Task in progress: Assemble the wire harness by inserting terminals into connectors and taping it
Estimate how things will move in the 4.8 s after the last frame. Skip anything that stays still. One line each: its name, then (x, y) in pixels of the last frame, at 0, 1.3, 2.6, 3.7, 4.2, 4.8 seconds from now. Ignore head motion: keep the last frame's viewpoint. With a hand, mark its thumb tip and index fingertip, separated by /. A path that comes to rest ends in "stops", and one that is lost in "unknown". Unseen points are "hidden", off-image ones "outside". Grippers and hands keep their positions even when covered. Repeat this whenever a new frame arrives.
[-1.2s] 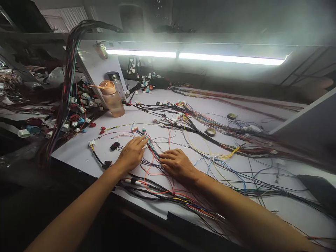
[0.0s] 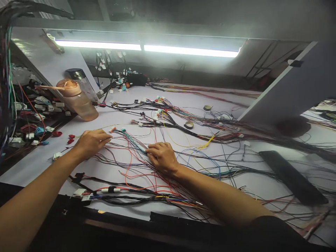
thin yellow wire with red terminals: hidden (156, 122) (157, 126) (169, 134) (177, 132) (168, 132)
left hand: (110, 140)/(112, 139) (99, 137)/(105, 134) (128, 139)/(129, 137) (126, 141)/(130, 139) (126, 142)/(131, 139) (95, 159)/(100, 151)
right hand: (148, 155)/(146, 152) (163, 116)/(164, 116) (195, 138)/(197, 140) (218, 141)/(220, 141) (231, 137)/(233, 140) (165, 163)/(163, 155)

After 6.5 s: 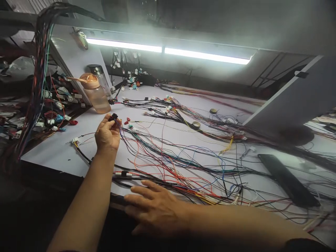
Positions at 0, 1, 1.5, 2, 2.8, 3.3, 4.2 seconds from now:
thin red wire: (138, 154) (160, 152) (186, 138) (164, 153) (122, 149) stops
left hand: (113, 122)/(108, 114) (115, 123)/(114, 118) (109, 123)/(105, 118) (107, 123)/(103, 120) (112, 125)/(107, 121) stops
right hand: (133, 231)/(128, 205) (154, 139)/(153, 142) (209, 94)/(208, 98) (155, 130)/(153, 130) (134, 154)/(133, 151) (134, 152)/(133, 149) (167, 117)/(167, 112)

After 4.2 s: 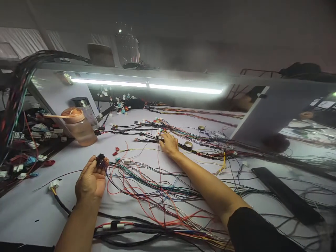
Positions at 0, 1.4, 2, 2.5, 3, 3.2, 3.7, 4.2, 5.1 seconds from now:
black connector with thin wires: (100, 160) (102, 160) (101, 161) (100, 161) (101, 161) (100, 161) (101, 161) (97, 166) (115, 165)
black-taped branching wire harness: (172, 143) (172, 149) (174, 145) (180, 133) (174, 149) (171, 157) (162, 155) (170, 156) (168, 152)
left hand: (98, 162)/(95, 158) (99, 163)/(96, 158) (99, 163)/(96, 158) (99, 163)/(96, 158) (98, 163)/(96, 159) (98, 163)/(96, 160) (98, 164)/(96, 160) (83, 165)/(93, 163) (112, 161)/(115, 158)
right hand: (160, 142)/(159, 137) (163, 148)/(167, 142) (170, 135)/(170, 135) (176, 127)/(176, 126) (169, 147)/(168, 145) (166, 159)/(165, 156) (143, 143)/(145, 141) (142, 135)/(146, 139) (124, 160)/(126, 158)

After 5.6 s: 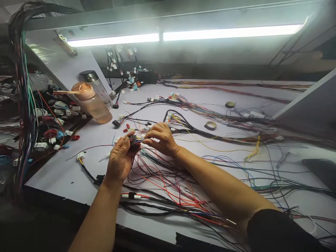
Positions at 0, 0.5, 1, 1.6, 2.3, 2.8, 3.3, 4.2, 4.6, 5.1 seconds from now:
black connector with thin wires: (134, 143) (134, 143) (129, 139) (125, 144) (109, 148) (123, 144) (124, 142) (103, 140) stops
left hand: (130, 140)/(132, 133) (129, 140)/(131, 133) (125, 139)/(126, 132) (117, 137)/(121, 131) (105, 135)/(107, 136) (114, 135)/(124, 133) (119, 139)/(124, 132) (100, 139)/(95, 139) (102, 142)/(97, 137) (100, 141)/(94, 138)
right hand: (141, 142)/(145, 139) (142, 141)/(146, 137) (142, 139)/(142, 136) (142, 138)/(141, 136) (144, 136)/(144, 134) (142, 140)/(143, 137) (142, 140)/(142, 137) (144, 136)/(145, 135) stops

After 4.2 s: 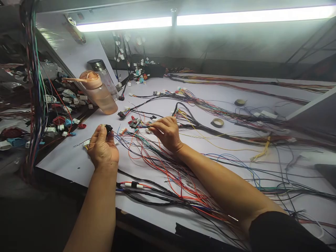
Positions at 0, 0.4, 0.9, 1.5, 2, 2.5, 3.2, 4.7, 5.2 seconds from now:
black connector with thin wires: (108, 130) (110, 131) (109, 129) (109, 130) (125, 130) (129, 130) (108, 127) hidden hidden
left hand: (105, 128)/(101, 127) (107, 130)/(103, 126) (106, 129)/(100, 126) (104, 129)/(98, 127) (121, 128)/(118, 125) (126, 128)/(124, 125) (102, 126)/(95, 125) unknown
right hand: (149, 128)/(150, 127) (150, 128)/(150, 127) (150, 128)/(150, 126) (150, 128)/(150, 127) (149, 129)/(149, 128) (148, 130)/(148, 128) (150, 95)/(150, 98) unknown

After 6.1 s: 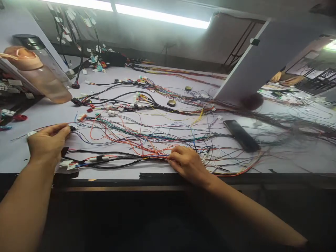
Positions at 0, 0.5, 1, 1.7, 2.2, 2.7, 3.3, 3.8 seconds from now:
black connector with thin wires: (71, 129) (75, 145) (69, 138) stops
left hand: (69, 128)/(64, 124) (89, 142)/(83, 134) (138, 169)/(143, 166) (143, 161)/(148, 157) (150, 159)/(153, 159) (149, 158)/(149, 159) (160, 158)/(163, 156) (162, 159)/(163, 161)
right hand: (170, 160)/(170, 161) (168, 161)/(167, 158) (153, 162)/(153, 157) (153, 155)/(156, 158) (153, 153)/(154, 157) (168, 143)/(166, 144) (179, 164)/(178, 163) (172, 160)/(174, 160)

